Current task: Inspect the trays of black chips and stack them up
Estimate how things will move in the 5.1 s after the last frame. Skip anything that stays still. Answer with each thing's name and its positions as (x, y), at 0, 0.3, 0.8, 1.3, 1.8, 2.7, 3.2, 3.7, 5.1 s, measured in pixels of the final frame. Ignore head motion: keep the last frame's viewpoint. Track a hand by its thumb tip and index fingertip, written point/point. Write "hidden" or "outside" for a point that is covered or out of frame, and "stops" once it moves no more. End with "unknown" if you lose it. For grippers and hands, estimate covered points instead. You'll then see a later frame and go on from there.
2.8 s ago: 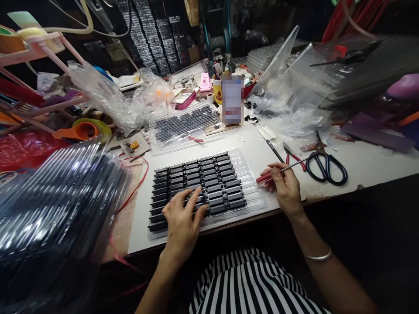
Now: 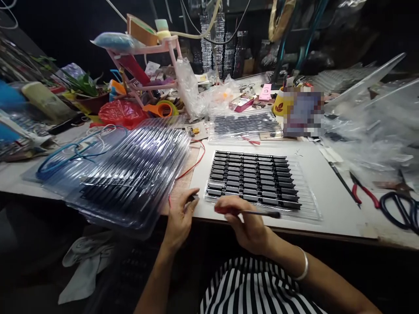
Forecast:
red-handled screwdriver: (241, 211) (264, 209) (266, 209) (267, 208) (268, 208) (225, 192) (258, 210) (260, 208) (227, 187)
black chip: (192, 198) (207, 178) (216, 180) hidden hidden hidden hidden hidden hidden
black chip: hidden hidden hidden hidden (206, 175) (200, 201) (221, 178) hidden hidden
left hand: (197, 200)/(200, 189) (206, 177)/(201, 164) (210, 173)/(208, 170) (229, 177)/(232, 177) (203, 177)/(200, 169) (205, 201)/(209, 199) (223, 180)/(218, 177) (219, 165)/(222, 165) (204, 198)/(204, 194)
right hand: (226, 217)/(220, 208) (258, 213)/(252, 206) (261, 214)/(254, 206) (261, 213)/(255, 205) (262, 212)/(256, 205) (213, 199)/(206, 194) (251, 216)/(244, 211) (253, 214)/(248, 209) (217, 197)/(212, 192)

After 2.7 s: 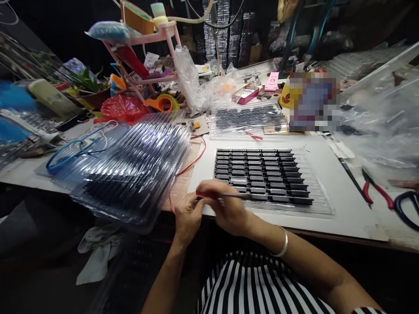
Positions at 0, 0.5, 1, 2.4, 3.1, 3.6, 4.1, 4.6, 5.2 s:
red-handled screwdriver: (219, 194) (256, 210) (257, 209) (223, 188) (351, 175) (365, 183) stops
black chip: (198, 200) (219, 177) hidden hidden hidden hidden hidden hidden hidden
black chip: hidden hidden hidden (196, 197) (198, 165) (223, 155) hidden hidden hidden
left hand: (204, 200)/(207, 198) (221, 178)/(216, 176) (218, 163)/(221, 163) (202, 196)/(202, 192) (205, 167)/(200, 151) (223, 152)/(218, 152) (219, 155)/(220, 154) (222, 158)/(224, 157) (224, 155)/(224, 157)
right hand: (207, 201)/(199, 196) (249, 216)/(242, 211) (252, 214)/(246, 209) (212, 199)/(206, 193) (342, 172)/(345, 172) (335, 179)/(329, 172) (331, 180)/(325, 175) (328, 181)/(322, 175) (327, 181)/(320, 175)

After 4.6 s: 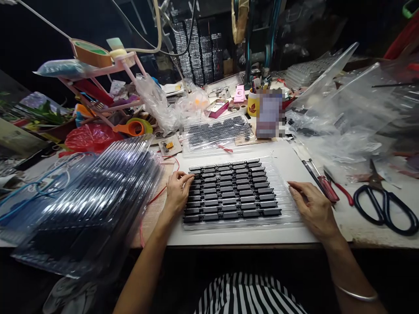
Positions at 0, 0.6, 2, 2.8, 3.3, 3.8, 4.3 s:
clear plastic tray cover: (92, 201) (92, 201) (94, 201) (117, 186) (202, 127) (229, 192) (236, 191)
left hand: (192, 179)/(195, 176) (195, 175)/(196, 177) (106, 223)/(96, 210) (132, 198)/(131, 188) (247, 228)/(226, 188) (149, 198)/(156, 190) (188, 192)/(189, 180)
right hand: (291, 190)/(287, 184) (290, 190)/(285, 184) (292, 198)/(288, 190) unknown

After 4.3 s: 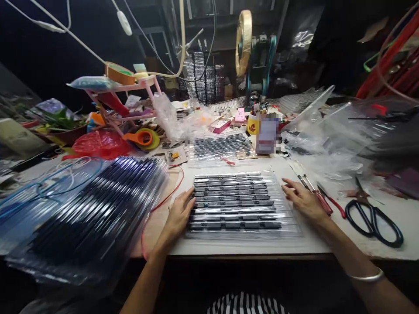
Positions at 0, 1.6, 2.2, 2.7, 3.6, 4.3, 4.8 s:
clear plastic chip tray: (239, 206) (233, 215) (231, 210) (239, 206) (289, 173) (285, 168) (268, 168)
clear plastic tray cover: (239, 201) (233, 223) (231, 215) (233, 212) stops
right hand: (283, 185)/(281, 178) (271, 194)/(274, 199) (276, 203)/(277, 194) (281, 197)/(281, 186) (319, 200)/(312, 190) (321, 206)/(315, 194) (325, 188)/(317, 173)

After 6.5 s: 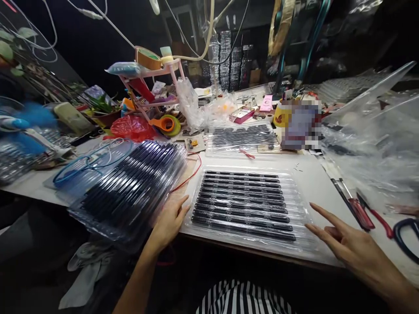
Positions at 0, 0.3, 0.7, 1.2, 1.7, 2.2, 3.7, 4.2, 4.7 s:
clear plastic chip tray: (247, 203) (245, 202) (245, 202) (252, 232) (258, 201) (242, 209) (298, 248) outside outside
clear plastic tray cover: (247, 208) (245, 207) (245, 207) (251, 238) (258, 197) (243, 204) (301, 247) outside outside
left hand: (191, 202)/(191, 192) (220, 195)/(214, 177) (223, 197)/(217, 178) (183, 233)/(201, 218) (179, 194)/(185, 188) (204, 178)/(200, 178) unknown

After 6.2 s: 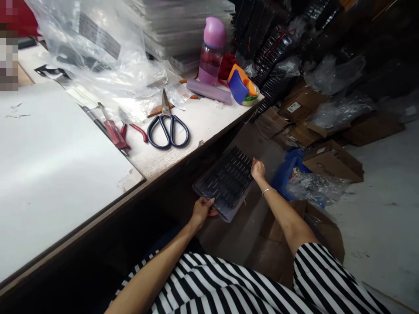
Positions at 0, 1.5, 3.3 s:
left hand: (213, 198)/(213, 198) (201, 182)/(202, 181) unknown

